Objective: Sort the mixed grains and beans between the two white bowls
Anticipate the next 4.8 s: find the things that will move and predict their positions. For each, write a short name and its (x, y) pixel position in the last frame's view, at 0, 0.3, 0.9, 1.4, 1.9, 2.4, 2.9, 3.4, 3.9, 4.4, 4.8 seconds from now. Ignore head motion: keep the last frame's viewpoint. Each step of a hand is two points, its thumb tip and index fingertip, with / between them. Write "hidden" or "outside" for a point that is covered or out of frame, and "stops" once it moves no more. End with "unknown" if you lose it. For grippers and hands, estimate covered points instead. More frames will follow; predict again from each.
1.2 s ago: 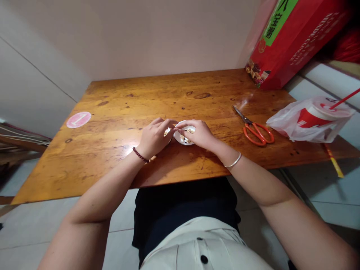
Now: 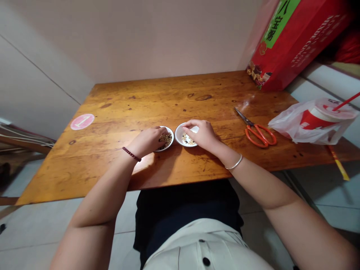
small pale bean: hidden hidden hidden hidden hidden hidden (165, 133) (170, 135) (174, 135) stops
left hand: (163, 141)/(167, 135) (164, 140)/(167, 135) (163, 137)/(164, 136) (164, 136)/(164, 137) (164, 136)/(164, 137) (164, 136)/(163, 135) (163, 135)/(166, 134) (170, 138)/(173, 134) (173, 139)/(176, 135) stops
right hand: (184, 129)/(181, 128) (184, 129)/(182, 128) (184, 129)/(182, 128) (184, 129)/(182, 128) (184, 129)/(181, 128) (184, 129)/(181, 128) (183, 129)/(181, 129) (181, 131)/(180, 132) (179, 135)/(178, 137) stops

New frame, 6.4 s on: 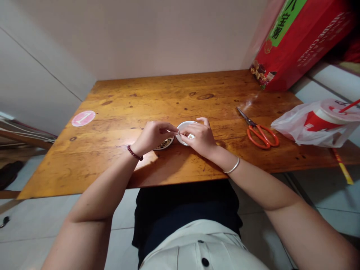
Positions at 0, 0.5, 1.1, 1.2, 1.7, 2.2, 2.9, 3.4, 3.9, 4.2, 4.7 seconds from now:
small pale bean: hidden hidden hidden hidden hidden hidden (166, 132) (166, 130) (175, 134) stops
left hand: (176, 134)/(177, 133) (177, 134)/(178, 135) (167, 133)/(173, 129) (165, 134)/(173, 130) (166, 134)/(166, 128) (165, 139)/(166, 135) (163, 135)/(168, 128) (165, 133)/(169, 129) (177, 134)/(176, 127) stops
right hand: (180, 133)/(181, 136) (178, 134)/(179, 134) (183, 126)/(180, 126) (184, 125)/(180, 126) (184, 128)/(180, 128) (184, 127)/(182, 126) (181, 130)/(181, 130) (182, 130)/(181, 131) (180, 132)/(180, 134) stops

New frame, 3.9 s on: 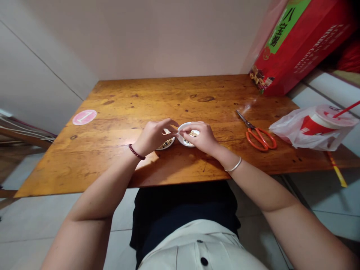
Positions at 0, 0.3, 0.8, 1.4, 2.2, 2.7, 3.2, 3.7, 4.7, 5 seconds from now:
left hand: (178, 134)/(178, 128) (181, 135)/(178, 127) (181, 135)/(177, 128) (182, 136)/(176, 135) (182, 136)/(176, 134) (183, 136)/(179, 136) (183, 136)/(175, 133) (184, 137)/(177, 134) (184, 137)/(179, 133) (181, 131)/(181, 130)

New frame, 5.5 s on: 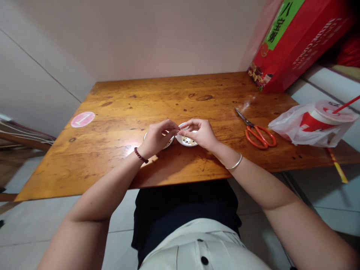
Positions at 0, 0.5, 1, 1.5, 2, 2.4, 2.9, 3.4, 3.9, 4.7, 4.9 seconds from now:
left hand: (178, 131)/(178, 130) (173, 125)/(170, 127) (171, 124)/(172, 122) (176, 127)/(177, 127) (178, 130)/(176, 129) (178, 131)/(178, 129) (179, 131)/(180, 130) (174, 126)/(175, 124) (161, 132)/(163, 133) (166, 136)/(164, 136) (164, 135)/(164, 136)
right hand: (177, 135)/(180, 129) (182, 124)/(182, 124) (180, 127)/(182, 127) (180, 128)/(181, 129) (179, 130)/(180, 131) (179, 131)/(179, 131) (179, 132)/(179, 132) (178, 131)/(177, 127) (183, 128)/(183, 127) stops

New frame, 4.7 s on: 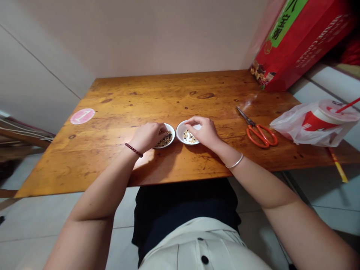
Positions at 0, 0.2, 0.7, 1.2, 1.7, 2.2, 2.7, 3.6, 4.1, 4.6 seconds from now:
small pale bean: hidden hidden (166, 130) (177, 130) (178, 129) (178, 129) (179, 130) (180, 129) stops
left hand: (166, 134)/(165, 134) (165, 133)/(164, 134) (163, 131)/(165, 131) (178, 130)/(177, 130) (178, 130)/(178, 129) (180, 130)/(179, 129) (179, 131)/(180, 130) (179, 129)/(180, 129) stops
right hand: (186, 126)/(184, 126) (186, 126)/(185, 125) (185, 123)/(185, 121) (179, 131)/(179, 129) (179, 130)/(180, 129) (180, 130)/(182, 130) (182, 132)/(181, 132) (180, 131)/(181, 130) (183, 128)/(183, 129) (183, 128)/(183, 129)

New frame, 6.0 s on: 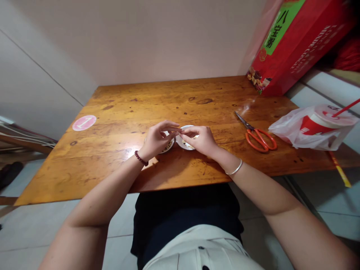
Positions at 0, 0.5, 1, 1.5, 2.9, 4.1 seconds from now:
left hand: (179, 133)/(178, 127) (180, 133)/(179, 128) (179, 133)/(180, 129) (179, 134)/(179, 129) (163, 140)/(159, 143) (161, 137)/(158, 142)
right hand: (180, 135)/(180, 135) (182, 135)/(180, 133) (180, 136)/(179, 136) (179, 136)/(182, 133) (181, 136)/(179, 136) (189, 135)/(186, 134)

